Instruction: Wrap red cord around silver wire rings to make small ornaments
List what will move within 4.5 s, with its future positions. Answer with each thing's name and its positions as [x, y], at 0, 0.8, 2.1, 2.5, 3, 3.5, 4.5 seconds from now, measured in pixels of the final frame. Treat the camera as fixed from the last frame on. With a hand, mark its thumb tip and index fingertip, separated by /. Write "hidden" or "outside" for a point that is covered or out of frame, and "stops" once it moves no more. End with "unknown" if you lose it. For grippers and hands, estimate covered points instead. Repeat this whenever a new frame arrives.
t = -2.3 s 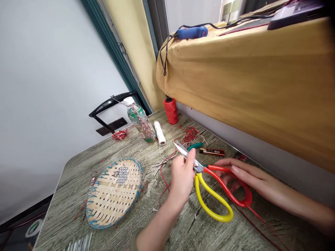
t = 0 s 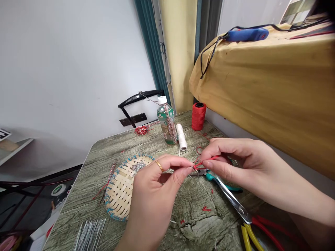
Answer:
length of red cord: [200, 165] [207, 170] [203, 162] [203, 165] [200, 170] [201, 175] [191, 173]
small silver wire ring: [193, 167] [197, 174] [191, 163] [195, 165] [197, 167] [194, 166] [188, 166]
left hand: [190, 165]/[195, 166] [192, 176]/[201, 174] [190, 167]/[190, 160] [195, 169]/[200, 162] [193, 172]/[198, 171] [197, 179]/[203, 177] [181, 160]/[186, 164]
right hand: [204, 161]/[205, 172] [203, 173]/[205, 178] [203, 166]/[205, 171] [200, 169]/[201, 178] [201, 167]/[203, 177] [200, 165]/[214, 177] [204, 164]/[208, 160]

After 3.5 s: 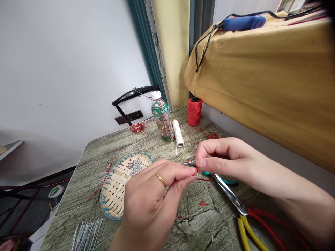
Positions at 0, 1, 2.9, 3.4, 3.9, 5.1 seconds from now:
length of red cord: [196, 172] [186, 170] [222, 130] [220, 146] [174, 190] [191, 210]
left hand: [192, 175]/[198, 174] [175, 157]/[180, 161] [158, 155]/[162, 156] [141, 149]/[144, 151] [155, 159]/[157, 161] [167, 172]/[169, 174]
right hand: [195, 162]/[209, 173] [199, 160]/[203, 155] unknown

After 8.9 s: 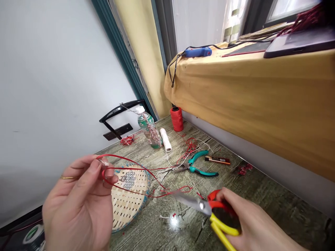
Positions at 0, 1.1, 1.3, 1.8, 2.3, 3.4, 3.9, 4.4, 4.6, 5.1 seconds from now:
length of red cord: [133, 167] [139, 176] [143, 161] [79, 172] hidden [168, 168] [167, 171] [163, 172] [160, 174] [155, 182]
small silver wire ring: [104, 162] [142, 161] hidden hidden hidden hidden hidden [163, 165] [162, 166] [157, 167]
left hand: [101, 160]/[97, 158] [135, 158]/[135, 157] [128, 157]/[127, 157] [56, 183]/[56, 183] unknown

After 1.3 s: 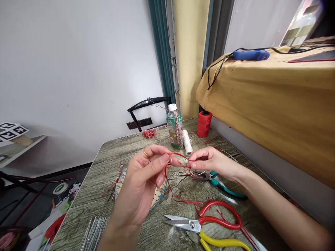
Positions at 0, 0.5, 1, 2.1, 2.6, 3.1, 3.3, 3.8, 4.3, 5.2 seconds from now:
length of red cord: [175, 160] [135, 157] hidden [208, 178] [208, 180] [202, 180] [196, 180] [191, 187] [196, 172] [209, 147]
small silver wire ring: hidden hidden hidden hidden hidden [202, 172] [200, 172] [195, 172] hidden hidden
left hand: [170, 153]/[170, 154] [121, 163]/[117, 162] unknown
right hand: [187, 165]/[191, 170] [225, 143]/[227, 138] [214, 141]/[214, 138] [212, 171]/[213, 179] [202, 176]/[212, 187] [203, 163]/[202, 164] [198, 173]/[200, 173] [201, 177]/[207, 171] [199, 173]/[201, 177] [263, 126]/[248, 133]

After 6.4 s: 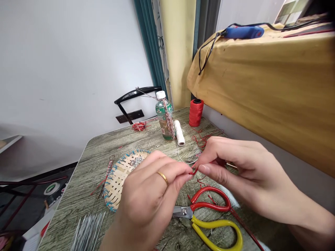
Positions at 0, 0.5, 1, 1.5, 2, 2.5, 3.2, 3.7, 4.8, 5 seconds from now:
length of red cord: [194, 172] [195, 172] [197, 170] [186, 172] [187, 160] [190, 167] [192, 169] [191, 159] [190, 165] [191, 167]
small silver wire ring: hidden hidden hidden [185, 160] [184, 164] [183, 169] [182, 170] [187, 163] [186, 163] [188, 168]
left hand: [185, 171]/[195, 171] [184, 171]/[198, 172] [183, 165]/[195, 162] [182, 159]/[184, 167] [189, 159]/[190, 164] [183, 159]/[185, 169] [184, 157]/[182, 171] [186, 161]/[183, 162] [176, 164]/[188, 161] [180, 168]/[195, 164]
right hand: [200, 168]/[205, 178] [193, 171]/[202, 179] [188, 158]/[190, 162] [188, 162]/[192, 156] [187, 165]/[190, 163] [198, 155]/[203, 160] [200, 137]/[196, 135] [195, 166]/[189, 152] [201, 168]/[209, 180] [199, 164]/[209, 177]

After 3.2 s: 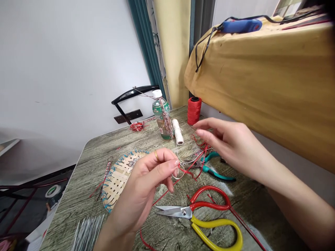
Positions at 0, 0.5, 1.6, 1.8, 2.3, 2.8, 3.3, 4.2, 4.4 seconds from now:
length of red cord: [188, 171] [188, 160] [187, 166] [188, 168] [190, 178] [193, 176] [193, 167] [185, 164] [189, 169]
small silver wire ring: [178, 172] [183, 164] [182, 164] [184, 169] hidden hidden hidden [189, 166] [191, 170]
left hand: [180, 158]/[179, 173] [182, 162]/[180, 163] [173, 166]/[185, 162] [177, 169]/[191, 166] [180, 172]/[191, 173] [189, 174]/[192, 172] [183, 171]/[197, 165] [177, 166]/[184, 156] [177, 168]/[195, 155]
right hand: [197, 136]/[194, 134] [192, 167]/[185, 152] [198, 169]/[206, 182] [195, 165]/[206, 179] [195, 170]/[201, 179] [196, 180]/[198, 182] [189, 167]/[195, 169] [187, 166]/[195, 172] [187, 174]/[193, 181]

